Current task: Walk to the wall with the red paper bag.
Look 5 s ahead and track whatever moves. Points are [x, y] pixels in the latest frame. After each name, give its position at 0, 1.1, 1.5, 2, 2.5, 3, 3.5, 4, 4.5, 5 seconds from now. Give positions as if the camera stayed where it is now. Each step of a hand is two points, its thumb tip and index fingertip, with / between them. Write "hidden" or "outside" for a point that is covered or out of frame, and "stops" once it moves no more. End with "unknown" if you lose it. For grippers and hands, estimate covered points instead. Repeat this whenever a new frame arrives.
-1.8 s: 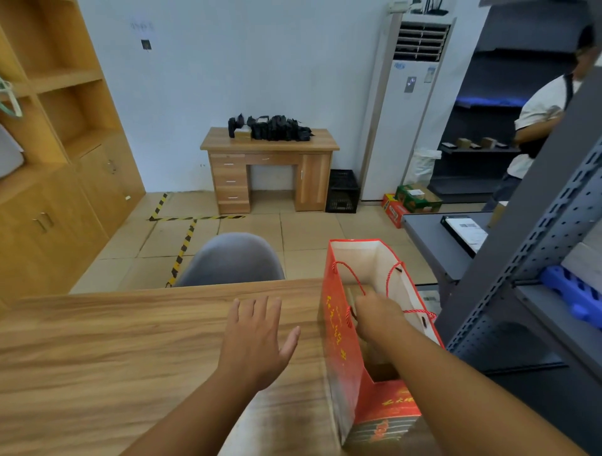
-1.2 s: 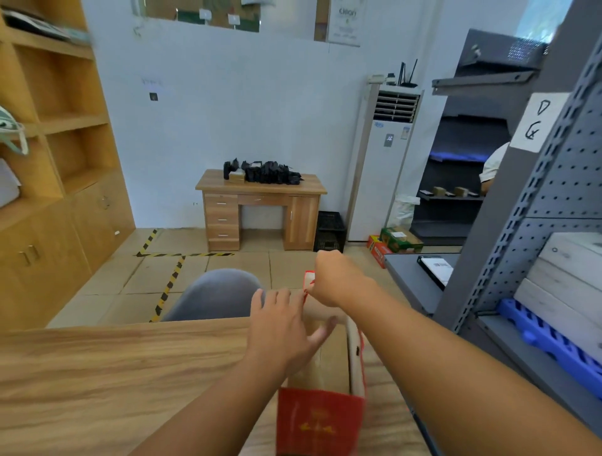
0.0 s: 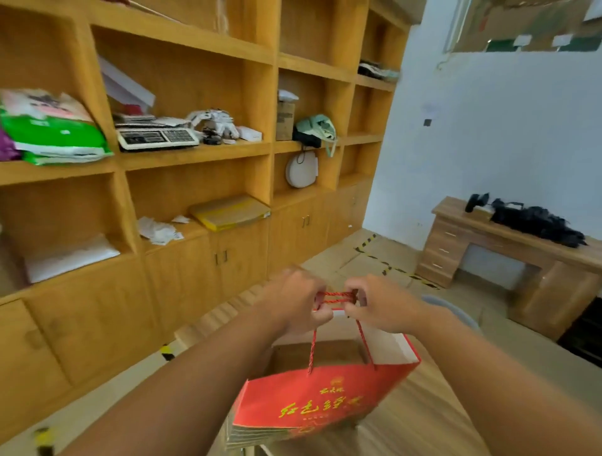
red paper gift bag: [322, 381] outside outside outside [6, 289] outside [34, 232] [111, 210] [143, 200] [174, 192]
left hand: [326, 306]/[313, 305] outside outside outside outside outside [48, 203]/[51, 204] [129, 186]/[130, 184] [168, 175]/[162, 174] [201, 172]/[198, 173]
right hand: [347, 304]/[355, 307] [59, 373]/[72, 363] outside/[21, 355] outside/[1, 287] [14, 242]/[28, 239] [12, 227]/[24, 223] [70, 205]/[83, 202] [144, 188]/[154, 185] [184, 180]/[188, 182] [208, 172]/[215, 176]

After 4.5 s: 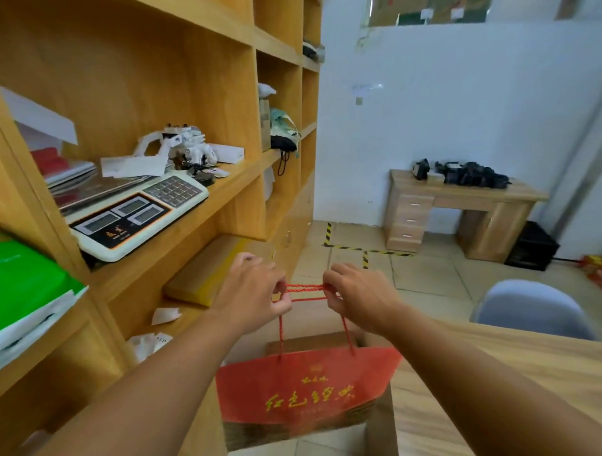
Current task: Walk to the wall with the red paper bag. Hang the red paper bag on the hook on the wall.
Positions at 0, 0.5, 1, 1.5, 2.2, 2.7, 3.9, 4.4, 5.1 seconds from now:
red paper gift bag: [306, 381] [301, 324] [325, 274] [338, 242] [339, 197] [349, 182] [358, 153] [359, 146] [355, 138]
left hand: [288, 291]/[278, 294] [294, 250]/[288, 254] [322, 227]/[321, 226] [333, 202]/[330, 203] [338, 175]/[335, 174] [346, 159]/[344, 160] [356, 137]/[354, 137] [356, 131]/[355, 131] [353, 122]/[352, 123]
right hand: [326, 287]/[329, 286] [323, 248]/[329, 249] [344, 223]/[350, 224] [349, 202]/[354, 202] [349, 176]/[353, 177] [357, 159]/[360, 162] [363, 137]/[365, 139] [364, 131]/[366, 132] [360, 122]/[361, 124]

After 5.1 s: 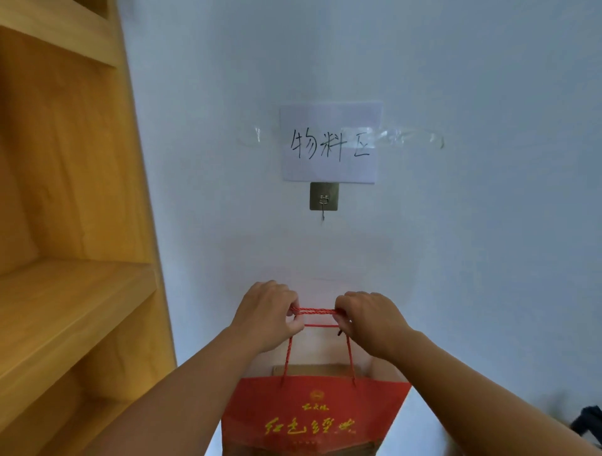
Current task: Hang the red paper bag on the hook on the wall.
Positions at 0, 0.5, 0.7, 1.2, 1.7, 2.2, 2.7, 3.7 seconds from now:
red paper gift bag: [315, 409] [318, 320] [319, 303] [318, 309] [321, 309] [315, 324] [314, 333] [316, 341]
left hand: [301, 314]/[295, 315] [308, 229]/[305, 232] [311, 211]/[307, 213] [305, 217]/[298, 220] [312, 238]/[300, 252] [327, 312]/[326, 300] [320, 400]/[311, 368] [324, 417]/[317, 384]
right hand: [335, 309]/[341, 314] [335, 232]/[341, 228] [336, 214]/[342, 211] [329, 218]/[333, 216] [326, 227]/[332, 228] [341, 222]/[349, 236] [347, 276]/[353, 282] [357, 422]/[359, 398]

